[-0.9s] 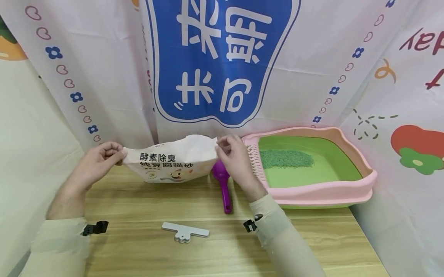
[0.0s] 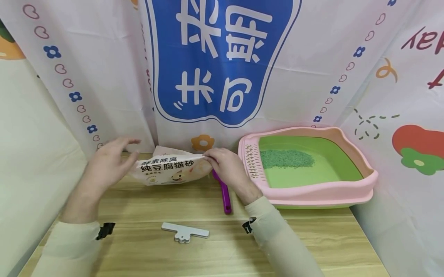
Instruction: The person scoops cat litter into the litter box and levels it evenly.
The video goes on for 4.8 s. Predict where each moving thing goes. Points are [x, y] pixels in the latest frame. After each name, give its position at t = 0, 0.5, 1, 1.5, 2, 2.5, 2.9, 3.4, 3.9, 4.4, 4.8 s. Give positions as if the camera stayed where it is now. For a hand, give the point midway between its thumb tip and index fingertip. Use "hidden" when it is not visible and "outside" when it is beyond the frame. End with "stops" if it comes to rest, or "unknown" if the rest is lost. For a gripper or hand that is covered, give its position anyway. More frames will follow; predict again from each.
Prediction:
white bag clip: [185, 232] [185, 232] [185, 232] [185, 232] [185, 232] [185, 232] [187, 232] [187, 232] [187, 230] [188, 221] [189, 215]
left hand: [136, 146] [154, 165] [148, 159] [166, 169] [181, 195] [187, 220] [183, 243] [181, 237] [180, 233] [185, 223] [187, 217]

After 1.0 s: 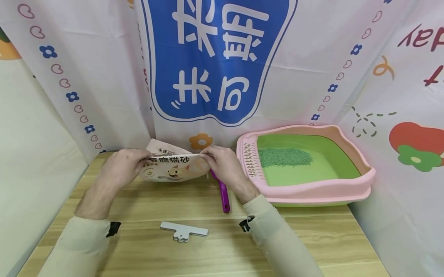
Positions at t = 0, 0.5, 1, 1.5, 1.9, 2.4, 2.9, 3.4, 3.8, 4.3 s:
white bag clip: [183, 231] [183, 231] [183, 231] [183, 231] [185, 231] [185, 231] [185, 229] [187, 221] [188, 214] [185, 199]
left hand: [146, 159] [164, 169] [179, 195] [185, 219] [182, 242] [180, 236] [178, 232] [184, 222] [185, 216] [182, 200]

